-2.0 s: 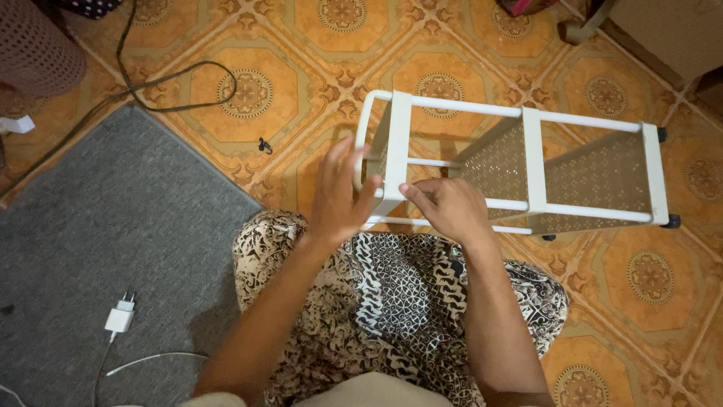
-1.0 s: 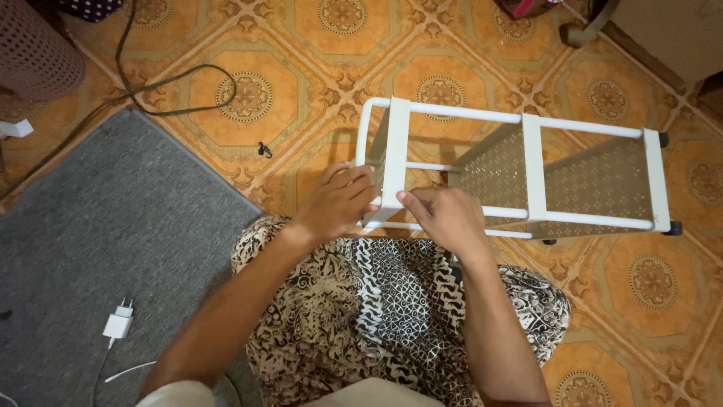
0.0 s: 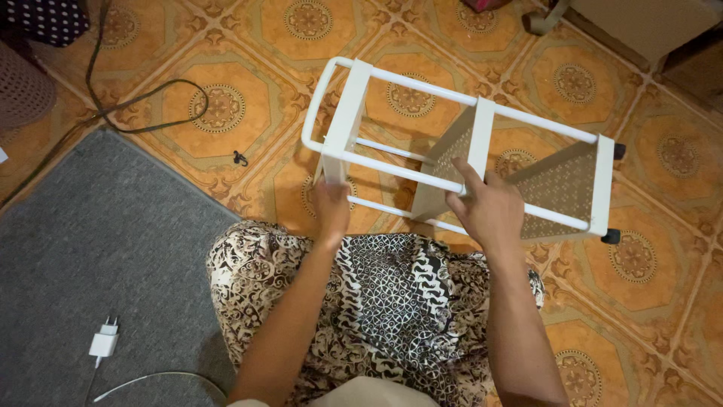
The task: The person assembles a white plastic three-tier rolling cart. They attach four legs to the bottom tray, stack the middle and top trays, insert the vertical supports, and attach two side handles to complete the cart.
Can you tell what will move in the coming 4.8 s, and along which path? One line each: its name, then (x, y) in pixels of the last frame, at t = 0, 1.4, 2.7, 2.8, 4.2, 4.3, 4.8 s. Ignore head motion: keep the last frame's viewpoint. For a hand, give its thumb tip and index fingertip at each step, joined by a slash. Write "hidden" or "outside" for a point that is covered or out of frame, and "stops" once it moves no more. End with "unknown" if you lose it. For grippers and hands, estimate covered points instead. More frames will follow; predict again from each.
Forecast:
white three-tier rolling cart: (463, 161) (399, 77) (426, 116) stops
small black plastic hook: (243, 161) (243, 161) hidden hidden (221, 148) (220, 152) (319, 183)
left hand: (345, 188)/(334, 179) (366, 168)/(365, 159) (240, 176)/(223, 158) (211, 173)/(195, 157) (204, 146)/(204, 140) (203, 152)/(202, 143) (306, 189)/(310, 180)
right hand: (447, 196)/(459, 160) (482, 156)/(491, 130) (274, 189)/(275, 162) (250, 180)/(250, 155) (217, 145)/(214, 139) (218, 150)/(212, 143) (328, 185)/(327, 181)

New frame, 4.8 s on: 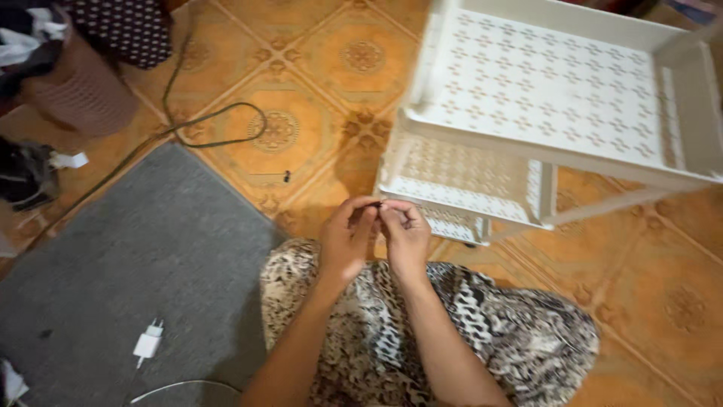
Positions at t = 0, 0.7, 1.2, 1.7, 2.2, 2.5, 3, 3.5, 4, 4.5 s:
small black plastic hook: (378, 205) (493, 223) (493, 223) (492, 224) (492, 224) (477, 224) stops
left hand: (373, 209)/(375, 202) (502, 220)/(498, 218) (505, 227)/(500, 221) (507, 225)/(504, 226) (494, 229)/(492, 215) (417, 239)/(415, 222) (255, 210)/(245, 191) (273, 192)/(271, 180) (283, 188)/(282, 184) (276, 181)/(282, 177)
right hand: (387, 208)/(385, 204) (494, 230)/(488, 227) (492, 229)/(489, 228) (490, 230)/(490, 233) (493, 241)/(488, 244) (423, 251)/(427, 235) (315, 228)/(312, 202) (288, 201)/(287, 175) (287, 201)/(285, 179) (282, 174)/(281, 169)

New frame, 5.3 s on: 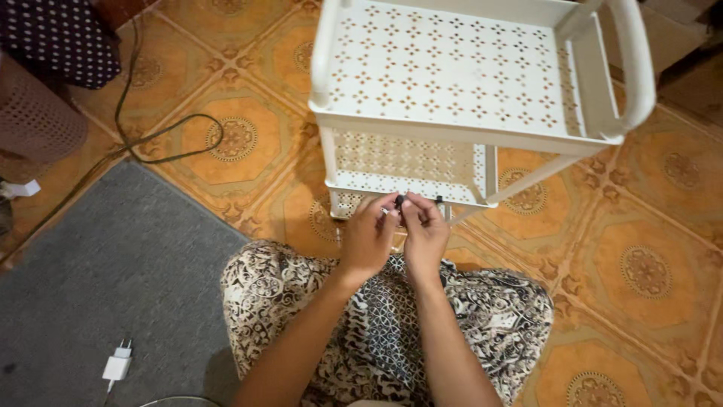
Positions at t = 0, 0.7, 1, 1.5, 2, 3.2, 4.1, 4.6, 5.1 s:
small black plastic hook: (399, 202) (392, 191) (390, 195) hidden hidden hidden hidden (380, 190) (380, 190)
left hand: (394, 212)/(395, 195) (383, 201)/(387, 190) (390, 198)/(387, 187) (386, 195)/(392, 184) (380, 194)/(390, 188) (393, 197)/(391, 185) (375, 197)/(382, 188) (400, 258)/(398, 231) (407, 253)/(395, 217)
right hand: (408, 206)/(407, 198) (392, 206)/(394, 195) (390, 208)/(392, 197) (387, 208)/(389, 199) (388, 207)/(388, 200) (438, 198)/(440, 191) (450, 205)/(450, 197) (408, 265)/(416, 232) (415, 264)/(437, 227)

